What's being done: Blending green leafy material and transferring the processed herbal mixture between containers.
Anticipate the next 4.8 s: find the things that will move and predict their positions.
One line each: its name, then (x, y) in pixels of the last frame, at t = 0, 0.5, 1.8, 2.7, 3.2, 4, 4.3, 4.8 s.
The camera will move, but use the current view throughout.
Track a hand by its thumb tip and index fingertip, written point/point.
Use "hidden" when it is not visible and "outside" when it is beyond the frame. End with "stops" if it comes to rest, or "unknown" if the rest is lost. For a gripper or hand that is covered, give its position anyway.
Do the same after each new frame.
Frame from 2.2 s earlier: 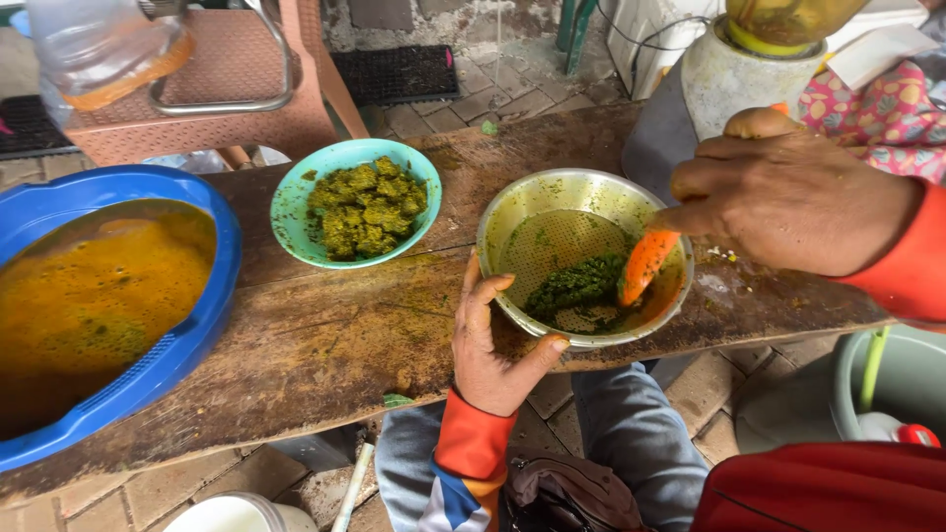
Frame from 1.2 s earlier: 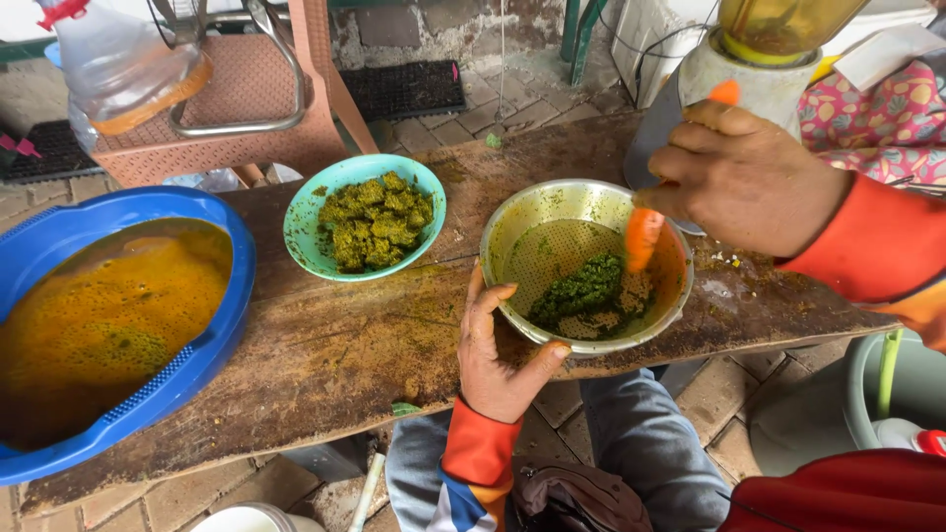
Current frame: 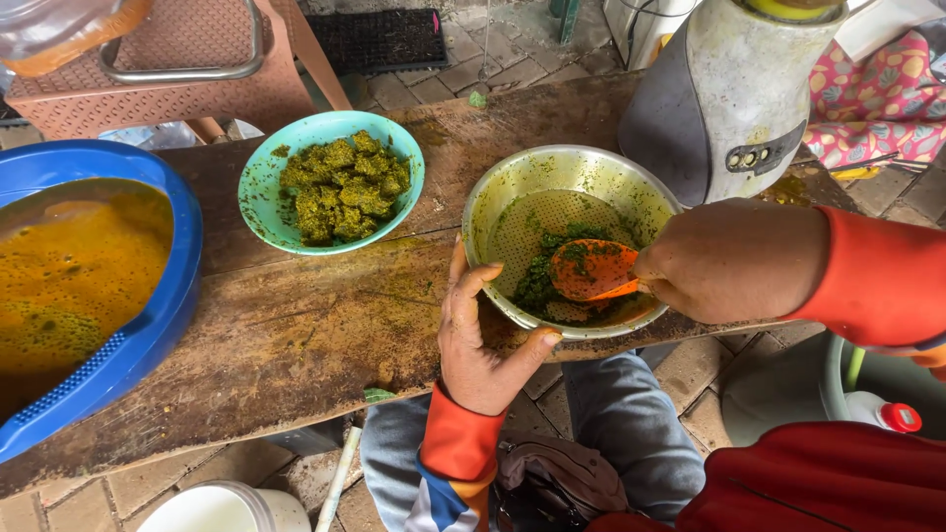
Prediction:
orange plastic spoon: (603, 270) (641, 213) (576, 261) (626, 257) (613, 269) (634, 238) (632, 186) (601, 165)
left hand: (558, 332)/(492, 266) (552, 336)/(489, 268) (557, 334)/(494, 267) (554, 340)/(493, 274) (552, 337)/(490, 270) (560, 337)/(503, 272) (549, 334)/(490, 259) (514, 308)/(442, 231)
right hand: (663, 295)/(663, 293) (689, 230)/(673, 229) (632, 290)/(628, 284) (673, 267)/(664, 264) (664, 278)/(669, 284) (684, 263)/(654, 232) (692, 215)/(664, 186) (667, 196)/(659, 172)

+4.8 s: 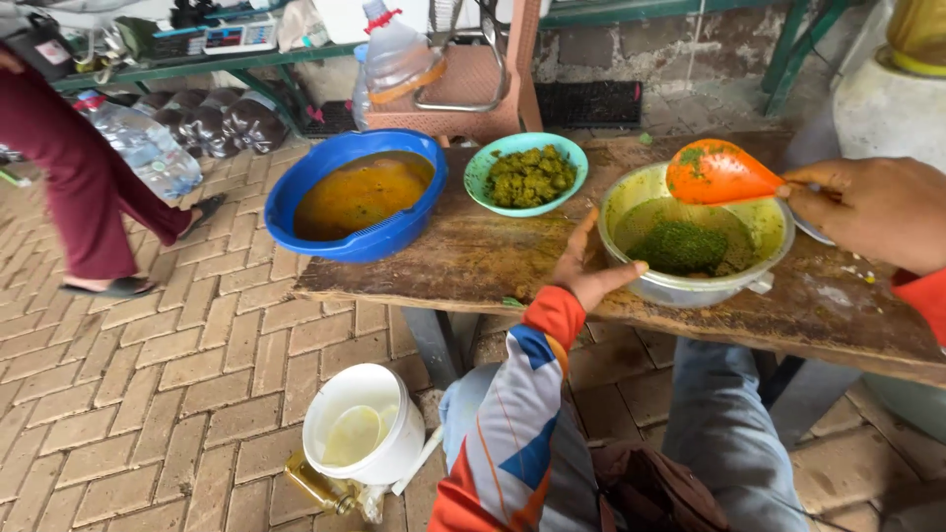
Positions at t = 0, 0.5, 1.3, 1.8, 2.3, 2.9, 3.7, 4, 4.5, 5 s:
orange plastic spoon: (732, 174) (680, 161) (356, 148) (490, 114) (754, 191) (705, 242) (712, 261) (723, 250) (703, 235) (692, 246)
left hand: (635, 268)/(591, 212) (630, 282)/(596, 235) (513, 271)/(501, 240) (510, 269)/(500, 238) (553, 258)/(531, 216) (654, 287)/(596, 194) (654, 293)/(599, 203) (654, 275)/(599, 193) (661, 280)/(599, 195) (661, 284)/(603, 197)
right hand: (785, 200)/(786, 188) (730, 183)/(732, 166) (381, 124)/(385, 126) (544, 102)/(540, 97) (822, 206)/(826, 185) (780, 260)/(741, 234) (750, 262)/(770, 268) (774, 259)/(774, 260) (740, 262)/(744, 261) (724, 260)/(731, 261)

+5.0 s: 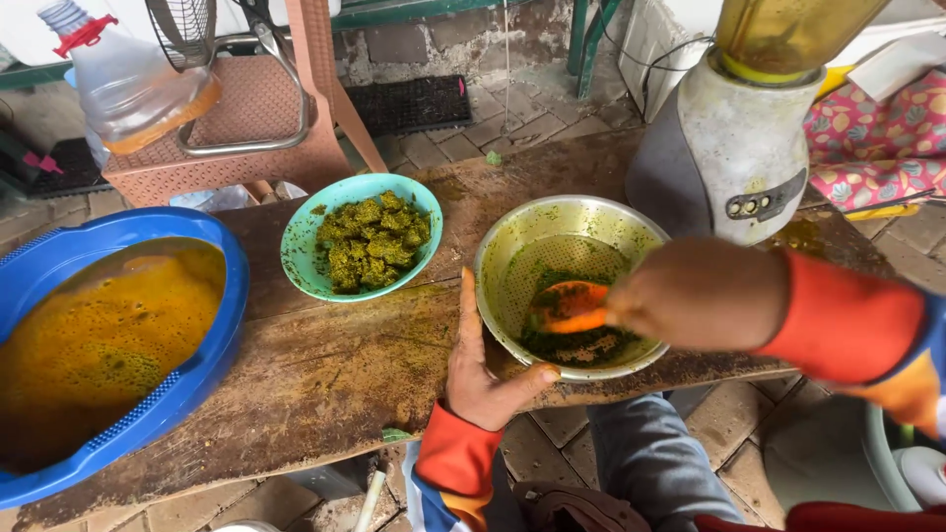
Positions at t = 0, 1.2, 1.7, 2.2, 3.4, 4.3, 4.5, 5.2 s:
orange plastic spoon: (576, 307) (619, 285) (623, 308) (609, 331) (587, 277) (583, 268) (633, 240) (619, 319)
right hand: (614, 322)/(620, 315) (666, 313)/(682, 307) (678, 323)/(696, 326) (654, 339)/(670, 345) (631, 305)/(623, 307) (632, 302)/(600, 268) (701, 248)/(657, 203) (670, 328)/(629, 306)

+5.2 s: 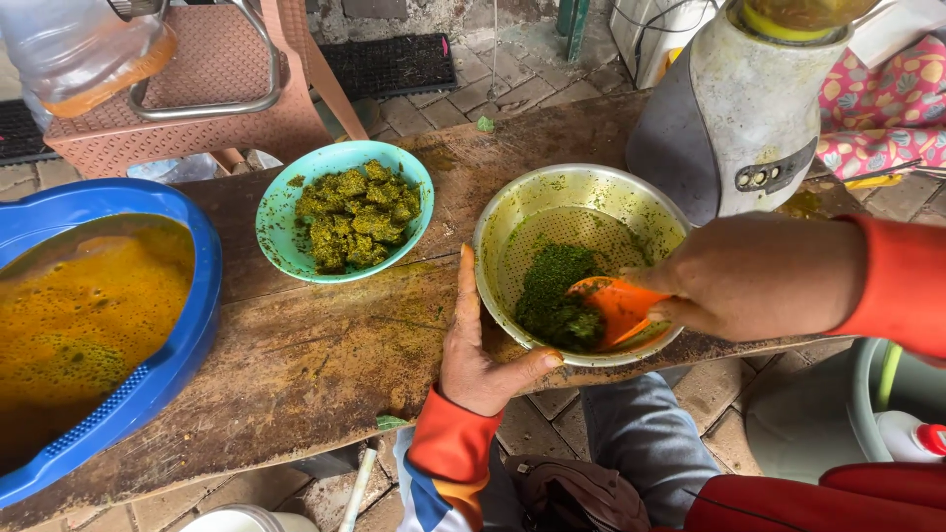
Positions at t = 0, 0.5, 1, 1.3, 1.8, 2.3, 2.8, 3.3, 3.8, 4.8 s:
orange plastic spoon: (621, 306) (601, 252) (555, 253) (556, 262) (547, 236) (533, 259) (590, 250) (569, 251) (547, 239) (601, 293)
right hand: (676, 317)/(631, 292) (664, 268)/(627, 257) (607, 282)/(609, 273) (607, 295)/(608, 289) (590, 256)/(592, 250) (583, 292)/(586, 285) (631, 293)/(638, 284) (610, 269)/(608, 266) (587, 257)/(602, 260) (654, 320)/(669, 315)

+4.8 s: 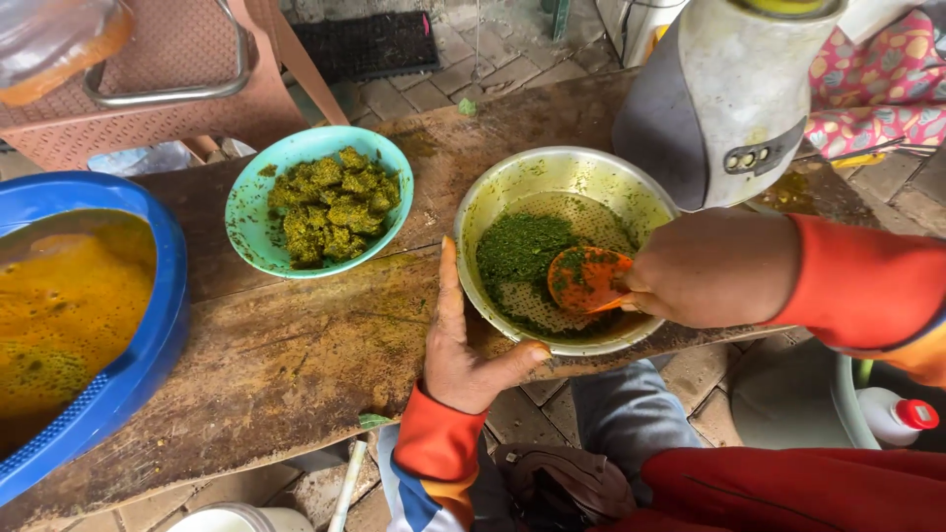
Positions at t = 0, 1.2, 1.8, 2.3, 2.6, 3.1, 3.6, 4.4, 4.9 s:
orange plastic spoon: (594, 279) (596, 258) (572, 263) (536, 232) (545, 231) (566, 247) (560, 193) (600, 258) (541, 287)
right hand: (648, 306)/(663, 300) (638, 282)/(645, 283) (615, 290)/(618, 289) (587, 275)/(591, 275) (590, 268)/(598, 266) (618, 282)/(594, 266) (621, 215)/(588, 161) (654, 271)/(606, 224) (624, 282)/(549, 261)

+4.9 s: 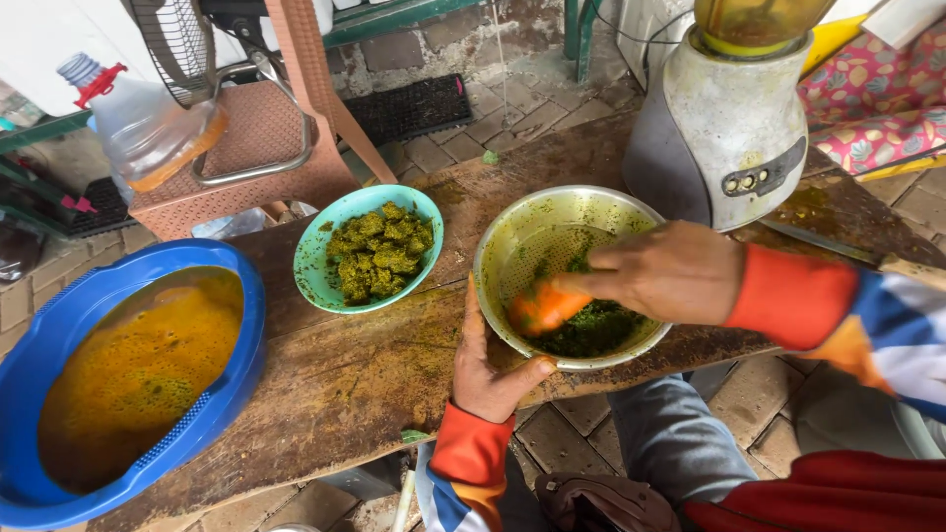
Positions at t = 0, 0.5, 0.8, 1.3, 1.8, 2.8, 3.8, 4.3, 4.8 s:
orange plastic spoon: (551, 303) (586, 260) (580, 194) (374, 210) (339, 241) (286, 222) (349, 241) (317, 208) (357, 230)
perforated metal strainer bowl: (575, 276) (577, 275) (544, 236) (356, 205) (323, 210) (317, 214) (328, 202) (305, 206) (310, 209)
left hand: (554, 365)/(480, 272) (498, 295)/(493, 258) (457, 276)/(440, 234) (332, 272)/(273, 222) (319, 287)/(253, 254) (314, 288)/(249, 260) (312, 287)/(261, 253) (302, 289)/(237, 270) (311, 294)/(236, 268)
right hand: (624, 292)/(556, 280) (643, 262)/(600, 234) (634, 211)/(591, 163) (443, 193)/(389, 176) (399, 221)/(352, 211) (347, 210)/(304, 195) (401, 224)/(367, 222) (364, 200)/(335, 186) (397, 211)/(358, 204)

